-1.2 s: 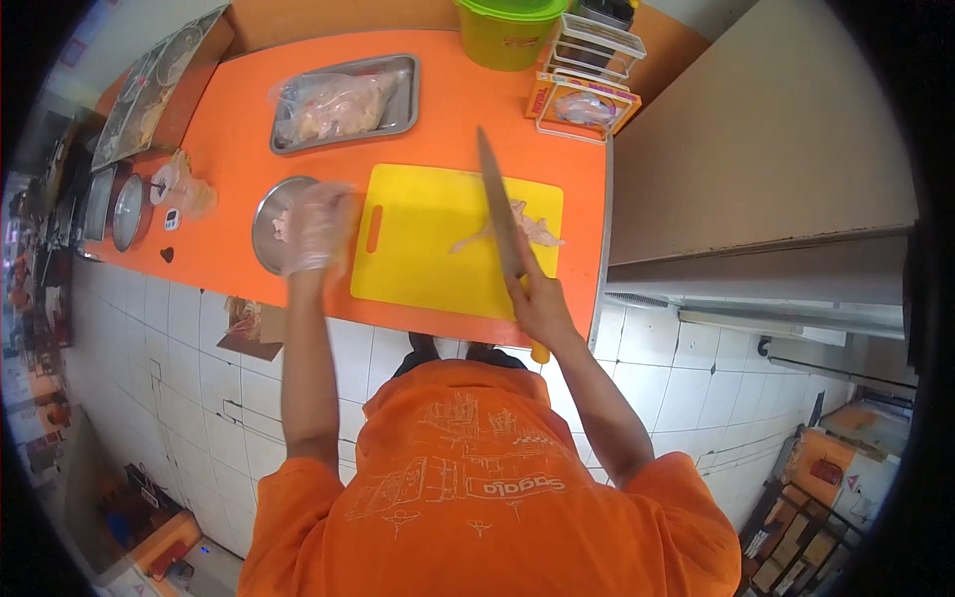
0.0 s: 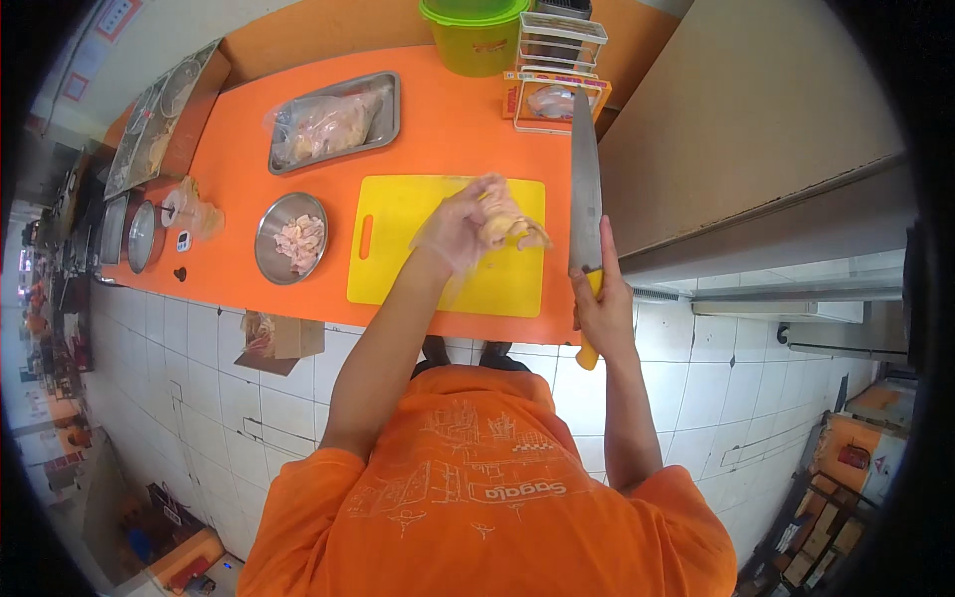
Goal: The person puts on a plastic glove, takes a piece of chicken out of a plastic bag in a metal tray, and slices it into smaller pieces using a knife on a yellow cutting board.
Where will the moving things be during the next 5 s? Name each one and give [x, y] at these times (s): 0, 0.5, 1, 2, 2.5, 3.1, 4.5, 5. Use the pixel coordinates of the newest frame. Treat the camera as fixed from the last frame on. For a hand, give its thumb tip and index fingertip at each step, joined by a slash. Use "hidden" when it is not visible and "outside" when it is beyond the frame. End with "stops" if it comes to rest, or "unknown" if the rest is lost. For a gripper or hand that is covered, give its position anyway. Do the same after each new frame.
large knife with yellow handle: [586, 227] [476, 276] [540, 257] [473, 272] [402, 278] [413, 284] [443, 289] [495, 264]
large piece of raw chicken skin: [504, 221] [440, 265] [455, 256] [442, 258] [433, 256] [429, 259] [452, 252] [447, 257]
left hand: [488, 204]/[499, 185] [415, 256]/[411, 265] [454, 231]/[464, 221] [393, 276]/[396, 276] [390, 286]/[388, 286] [389, 287]/[389, 288] [304, 225]/[308, 221] [439, 233]/[442, 225]
right hand: [577, 272]/[603, 220] [496, 321]/[493, 275] [541, 287]/[563, 242] [489, 321]/[483, 273] [427, 321]/[414, 277] [441, 334]/[424, 285] [472, 333]/[459, 288] [500, 302]/[507, 248]

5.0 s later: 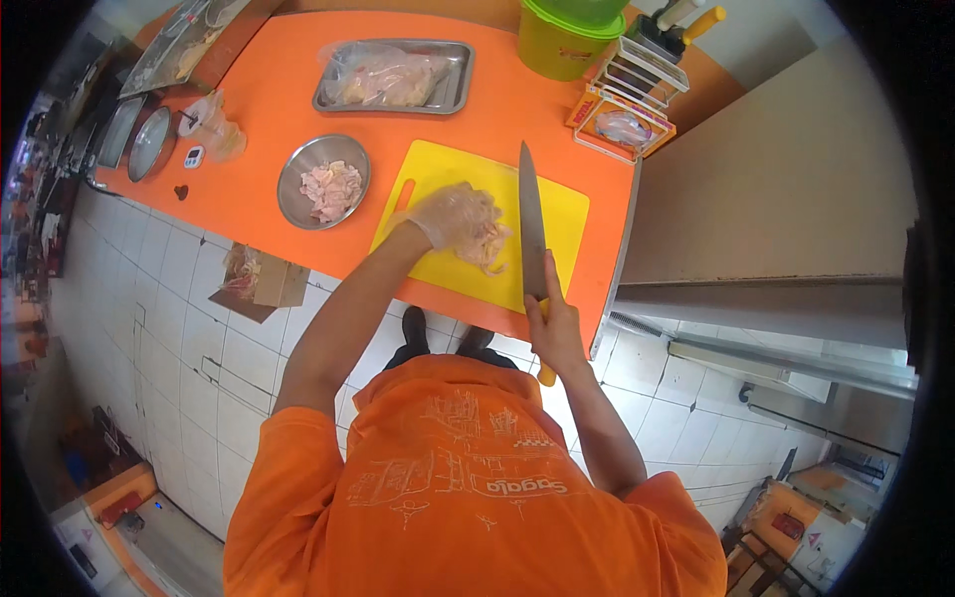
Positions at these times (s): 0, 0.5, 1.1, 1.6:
large knife with yellow handle: [534, 261] [575, 265] [513, 261] [493, 254]
large piece of raw chicken skin: [485, 242] [503, 226] [493, 245] [482, 243]
left hand: [480, 216]/[483, 209] [515, 209]/[511, 208] [450, 244]/[444, 244] [414, 241]/[417, 238]
right hand: [529, 299]/[550, 249] [567, 300]/[598, 258] [521, 315]/[528, 270] [500, 304]/[510, 260]

